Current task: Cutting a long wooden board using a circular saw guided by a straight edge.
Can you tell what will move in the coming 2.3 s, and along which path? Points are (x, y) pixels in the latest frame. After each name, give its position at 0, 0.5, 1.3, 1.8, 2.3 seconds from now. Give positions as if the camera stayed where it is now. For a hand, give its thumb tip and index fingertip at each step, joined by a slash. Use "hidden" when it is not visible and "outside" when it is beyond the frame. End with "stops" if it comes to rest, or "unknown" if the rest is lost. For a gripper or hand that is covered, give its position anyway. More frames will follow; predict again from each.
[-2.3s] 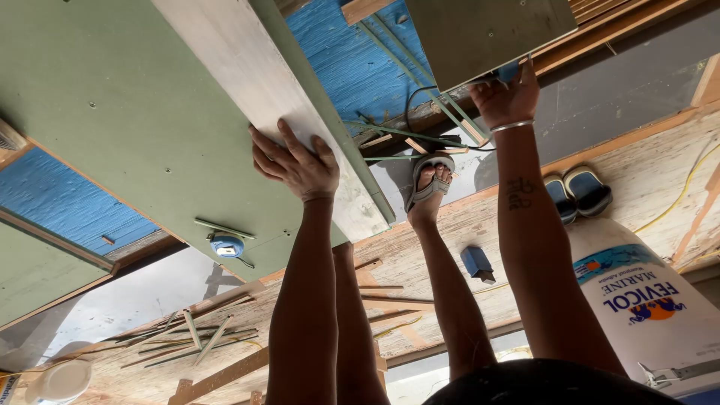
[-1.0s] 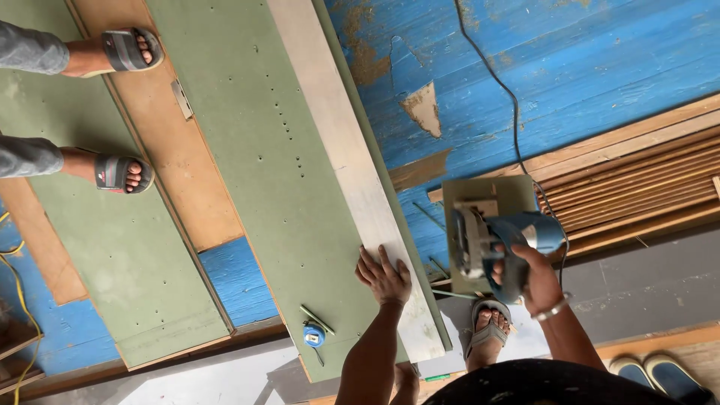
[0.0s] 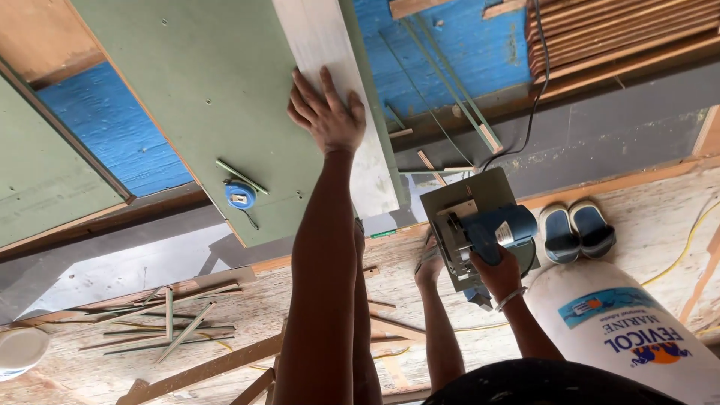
blue circular saw with green base plate: (478, 228) (486, 263) (478, 244) (464, 227) (455, 217)
left hand: (350, 92)/(322, 68) (332, 95)/(296, 70) (331, 86)/(299, 61) stops
right hand: (471, 254)/(478, 260) (474, 301)/(483, 295) (466, 276)/(470, 278) (454, 256)/(458, 262) (448, 256)/(452, 253)

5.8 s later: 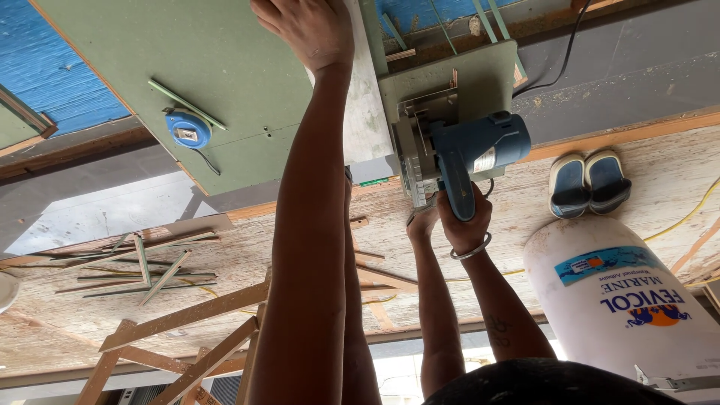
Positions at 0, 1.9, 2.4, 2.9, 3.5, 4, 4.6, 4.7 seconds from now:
blue circular saw with green base plate: (453, 141) (469, 174) (448, 159) (444, 145) (444, 105) (441, 73) (430, 43) (427, 36)
right hand: (441, 194)/(446, 191) (451, 225)/(458, 224) (434, 214)/(441, 213) (433, 200)/(438, 200) (431, 164)/(436, 160) (429, 138)/(434, 132) (420, 109)/(425, 105) (418, 104)/(423, 101)

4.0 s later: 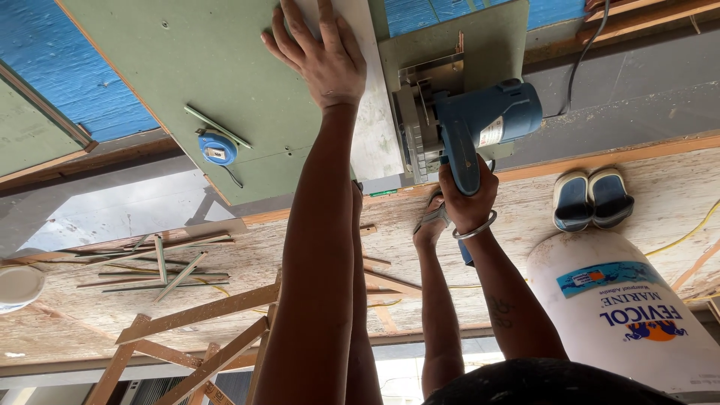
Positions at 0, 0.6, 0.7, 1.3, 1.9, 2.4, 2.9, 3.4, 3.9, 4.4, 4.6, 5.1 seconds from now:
blue circular saw with green base plate: (457, 108) (448, 82) (446, 75) (444, 50) outside outside (484, 183) (461, 187) (452, 159) (438, 80) (435, 47) outside
left hand: (336, 20)/outside (331, 27)/outside (332, 29)/(317, 1) (333, 29)/(317, 0) (339, 37)/(322, 7) (335, 37)/(320, 9) (340, 35)/(326, 9) (337, 37)/(323, 12) (333, 38)/(320, 15) (327, 39)/(311, 12) stops
right hand: (443, 168)/(449, 162) (436, 141)/(441, 138) (435, 137)/(440, 134) (431, 115)/(435, 112) outside (452, 53)/(457, 51) (468, 233)/(475, 231) (448, 235)/(453, 231) (439, 211)/(445, 211) (425, 144)/(430, 143) (422, 116)/(428, 115) (413, 48)/(419, 50)

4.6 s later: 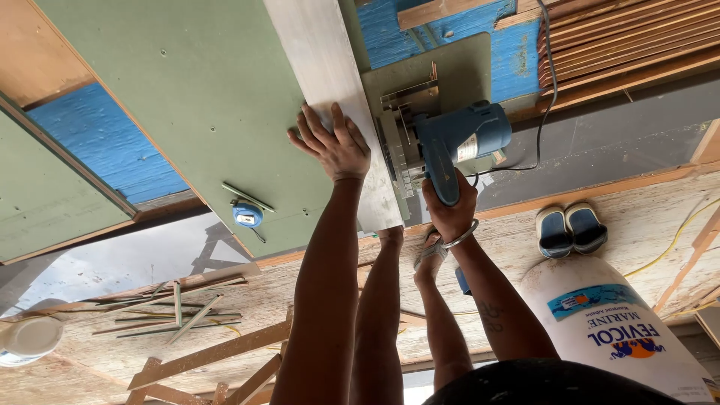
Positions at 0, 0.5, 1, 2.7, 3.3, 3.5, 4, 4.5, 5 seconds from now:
blue circular saw with green base plate: (434, 126) (426, 75) (427, 34) (448, 119) (446, 95) (442, 77) (438, 52) (437, 46) (436, 38)
left hand: (346, 120)/(333, 102) (346, 117)/(332, 101) (351, 119)/(337, 101) outside outside stops
right hand: (426, 181)/(432, 179) (418, 132)/(422, 133) (417, 99)/(421, 95) (437, 176)/(442, 172) (434, 155)/(437, 151) (431, 140)/(434, 138) (426, 119)/(431, 115) (427, 114)/(431, 110) (426, 107)/(431, 101)

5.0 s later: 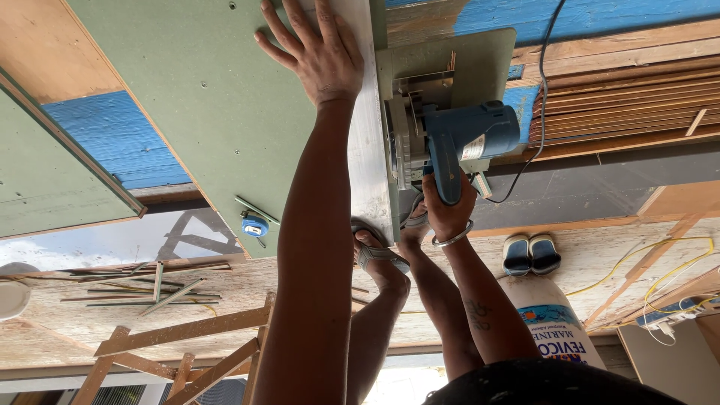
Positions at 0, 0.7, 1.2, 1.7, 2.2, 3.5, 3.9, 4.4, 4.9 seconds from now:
blue circular saw with green base plate: (446, 121) (447, 113) (446, 107) (446, 96) (444, 86) (444, 55) (445, 49) (450, 35) (447, 23)
right hand: (427, 178)/(432, 173) (427, 171)/(433, 168) (427, 166)/(432, 165) (425, 155)/(430, 155) (423, 147)/(428, 147) (423, 121)/(428, 119) (424, 114)/(427, 111) (427, 107)/(431, 107) (423, 102)/(428, 103)

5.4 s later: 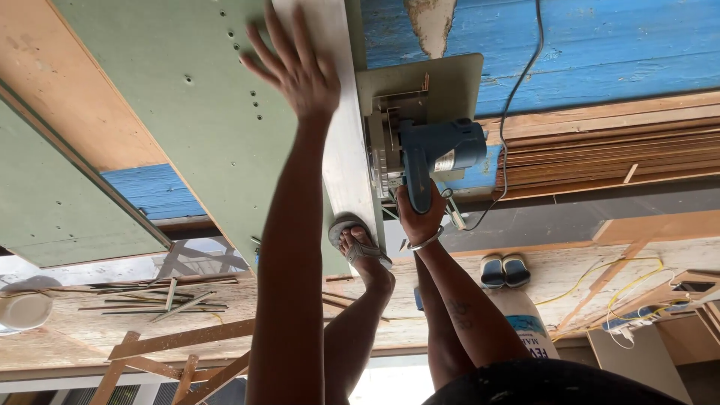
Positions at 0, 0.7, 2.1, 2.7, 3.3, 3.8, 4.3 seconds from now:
blue circular saw with green base plate: (421, 135) (422, 122) (418, 103) (418, 96) (419, 85) (420, 73) (420, 65)
left hand: (314, 46)/(294, 9) outside outside outside outside outside (302, 2)/outside
right hand: (401, 188)/(406, 187) (404, 176)/(410, 175) (401, 159)/(406, 156) (400, 153)/(405, 151) (400, 146)/(404, 143) (401, 135)/(407, 132) (402, 128)/(407, 123)

